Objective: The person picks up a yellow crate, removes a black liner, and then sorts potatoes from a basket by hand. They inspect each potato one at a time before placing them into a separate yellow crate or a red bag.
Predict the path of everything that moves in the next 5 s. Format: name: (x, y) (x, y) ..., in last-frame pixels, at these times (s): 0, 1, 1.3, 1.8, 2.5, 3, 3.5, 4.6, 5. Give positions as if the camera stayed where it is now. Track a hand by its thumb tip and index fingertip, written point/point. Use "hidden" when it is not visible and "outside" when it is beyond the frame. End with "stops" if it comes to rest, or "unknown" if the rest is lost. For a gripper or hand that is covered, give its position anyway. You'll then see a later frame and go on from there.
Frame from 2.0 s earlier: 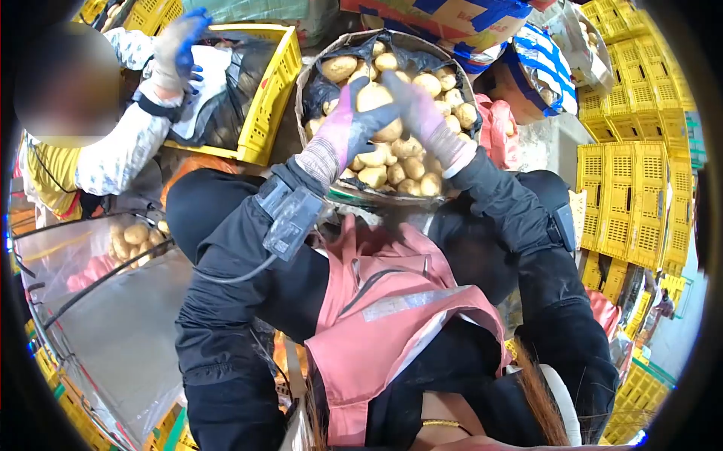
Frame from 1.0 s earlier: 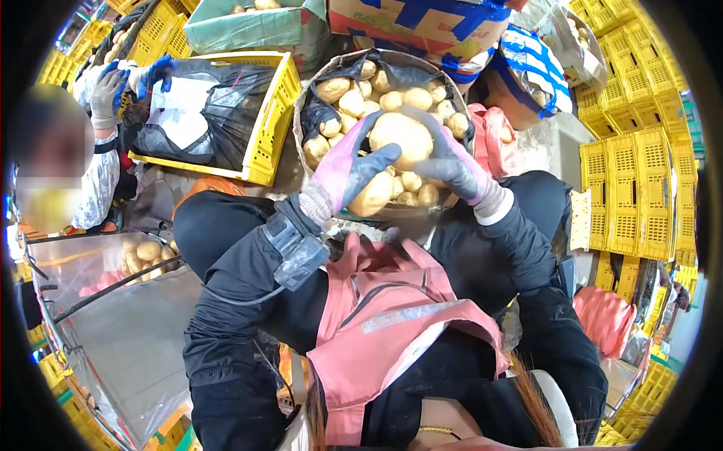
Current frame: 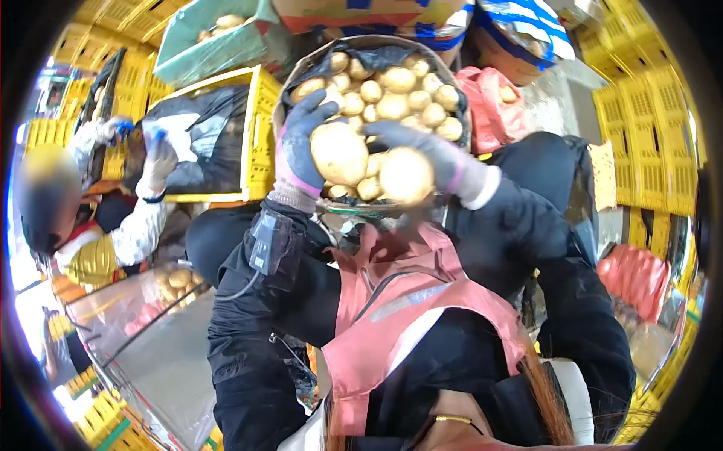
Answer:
oval pale potato: (398, 80) (398, 80) (386, 80) (285, 139) (264, 160) (343, 203) (345, 160) (644, 145) hidden
large oval potato: (392, 107) (392, 107) (392, 107) (373, 118) (333, 145) (367, 146) (380, 215) (613, 168) hidden
left hand: (325, 125)/(321, 99) (264, 113)/(260, 88) (261, 93)/(258, 75) (286, 126)/(280, 108) (250, 130)/(269, 118) (347, 152)/(353, 127) (318, 130)/(319, 104) (293, 111)/(292, 84) (286, 124)/(285, 97)
right hand: (384, 132)/(364, 133) (582, 151)/(581, 140) (396, 88)/(391, 67) (321, 108)/(321, 102) (335, 178)/(319, 113) (379, 124)/(362, 107) (357, 178)/(336, 181) (633, 156)/(614, 132) (573, 228)/(571, 223)

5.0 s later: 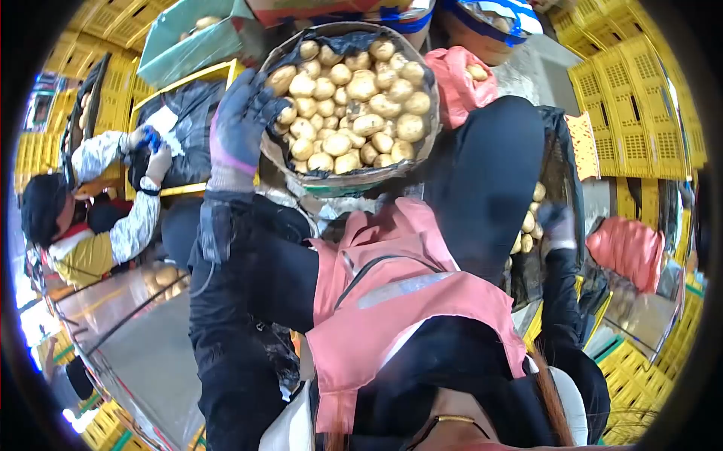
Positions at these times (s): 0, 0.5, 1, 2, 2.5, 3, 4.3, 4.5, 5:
pale potato: (368, 124) (355, 122) (265, 107) (591, 142) hidden hidden hidden hidden hidden
round pale potato: hidden hidden hidden hidden hidden hidden (308, 114) (315, 94) (329, 80)
oval pale potato: hidden hidden hidden hidden hidden hidden (350, 148) (353, 135) (360, 118)
left hand: (253, 93)/(253, 73) (228, 72)/(237, 58) (257, 104)/(269, 94) (229, 88)/(242, 73) (205, 83)/(216, 65) (180, 92)/(189, 74) (279, 98)/(291, 86) (289, 97)/(292, 81) (316, 87)/(316, 62)
right hand: (554, 191)/(551, 187) (355, 127)/(353, 123) (284, 95)/(285, 76) (576, 167)/(584, 142) (565, 85)/(564, 66) (297, 127)/(292, 102) (329, 94)/(308, 113) (327, 112)/(319, 80) (336, 101)/(339, 58)

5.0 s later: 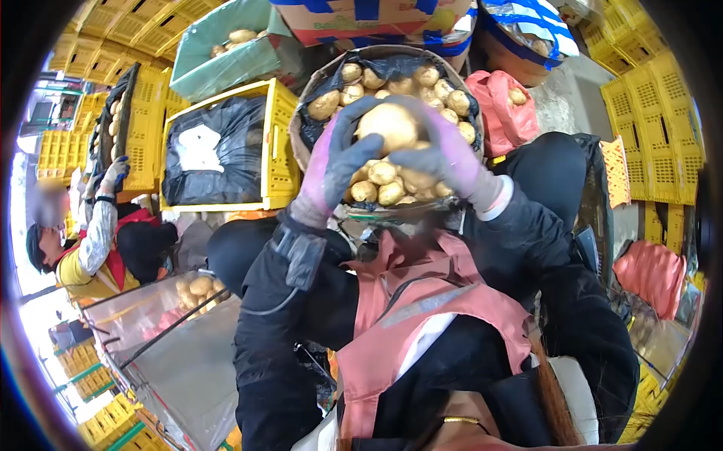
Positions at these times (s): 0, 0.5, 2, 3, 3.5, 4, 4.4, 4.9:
yellow crate with black liner: (587, 203) (587, 203) (645, 281) (167, 160) (167, 155) (158, 209) (167, 165) (175, 129)
round pale potato: (387, 127) (599, 214) hidden hidden hidden hidden hidden hidden
oval pale potato: (418, 169) (586, 238) hidden hidden hidden hidden hidden hidden
left hand: (376, 138)/(372, 105) (510, 96)/(503, 63) (636, 155)/(637, 145) (109, 209)/(106, 200) (124, 194)/(124, 188) (35, 233)/(33, 214) (243, 163)/(206, 139) (224, 152)/(212, 138)
right hand: (395, 152)/(395, 101) (600, 223)/(591, 214) unknown

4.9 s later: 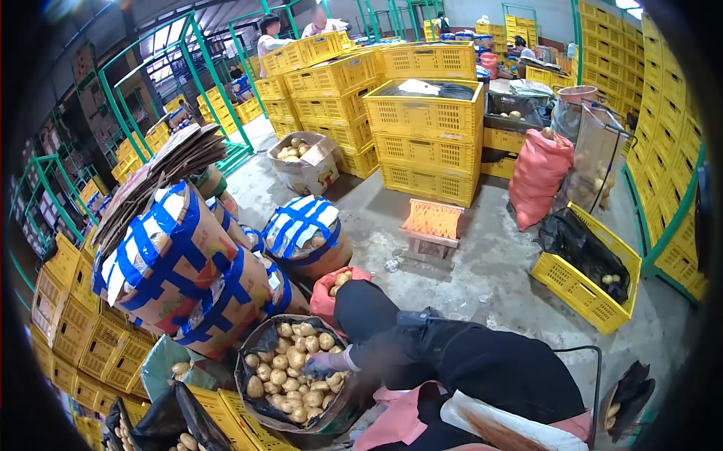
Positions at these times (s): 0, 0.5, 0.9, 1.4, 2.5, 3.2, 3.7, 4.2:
yellow crate with black liner: (181, 428) (181, 431) (193, 450) (194, 450) (203, 447) stops
long pale potato: hidden hidden hidden hidden hidden hidden (266, 387) (240, 376)
pale potato: hidden hidden hidden hidden hidden hidden (263, 407) (249, 397)
left hand: (217, 435)/(205, 430) (215, 437)/(202, 431) outside outside/(210, 450) (224, 444)/(200, 439) (228, 393)/(220, 387) (246, 398)/(250, 392) (237, 390)/(244, 378)
right hand: (303, 373)/(304, 376) (313, 379)/(317, 381) (305, 404)/(305, 402) (316, 401)/(311, 397) (321, 413)/(316, 408) (305, 355)/(296, 350) (272, 385)/(262, 382) (254, 380)/(233, 368)

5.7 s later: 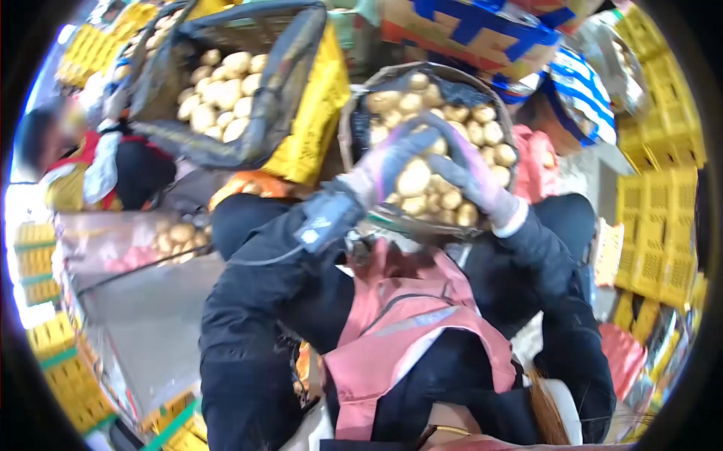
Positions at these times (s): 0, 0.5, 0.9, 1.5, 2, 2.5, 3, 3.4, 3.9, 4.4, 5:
pale potato: (413, 177) (78, 347) hidden hidden hidden hidden hidden hidden hidden hidden hidden
large tan potato: hidden hidden (456, 143) (421, 135) (461, 142) (477, 148) (460, 146) (460, 137) (441, 125) (430, 136) hidden
left hand: (419, 126)/(430, 122) (50, 340)/(43, 324) (252, 152)/(252, 110) (416, 124)/(406, 95) (476, 148)/(459, 113) (467, 127)/(476, 116) (458, 117)/(457, 113) (473, 137)/(465, 112) (464, 144)/(441, 87) (445, 141)/(441, 113) (292, 62)/(307, 55)
right hand: (424, 161)/(421, 114) (477, 156)/(464, 140) (445, 168)/(444, 155) (423, 153)/(419, 113) (465, 173)/(478, 111) (481, 184)/(481, 116) (464, 175)/(475, 113) (498, 142)/(488, 120) (473, 153)/(474, 111) (460, 159)/(455, 122) (440, 147)/(458, 123)

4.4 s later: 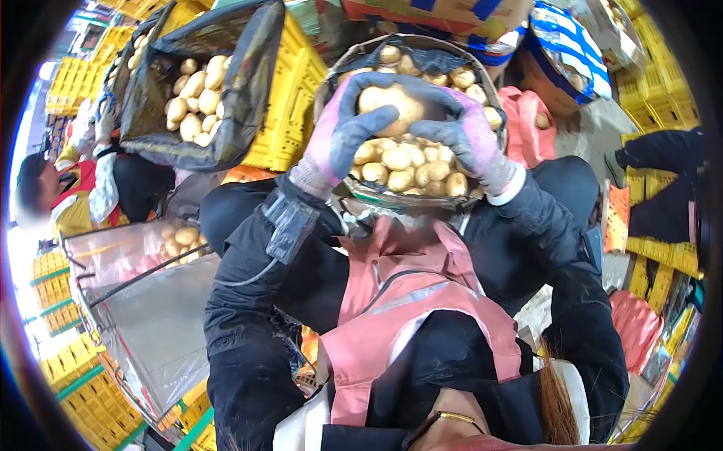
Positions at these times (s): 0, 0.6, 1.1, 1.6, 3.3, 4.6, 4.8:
large elongated potato: hidden (426, 105) (391, 99) (389, 94) hidden hidden hidden
round pale potato: hidden hidden hidden hidden (337, 122) (226, 74) hidden
left hand: (393, 111)/(389, 83) (241, 64)/(258, 52) (394, 109)/(352, 61) (346, 58)/(347, 42) (348, 98)/(350, 76) (203, 68)/(224, 52) (198, 68)/(221, 54)
right hand: (414, 127)/(406, 90) (421, 118)/(438, 91) (408, 124)/(404, 74) (416, 115)/(397, 86) (383, 128)/(389, 104) (437, 90)/(438, 80) (416, 136)/(429, 115)

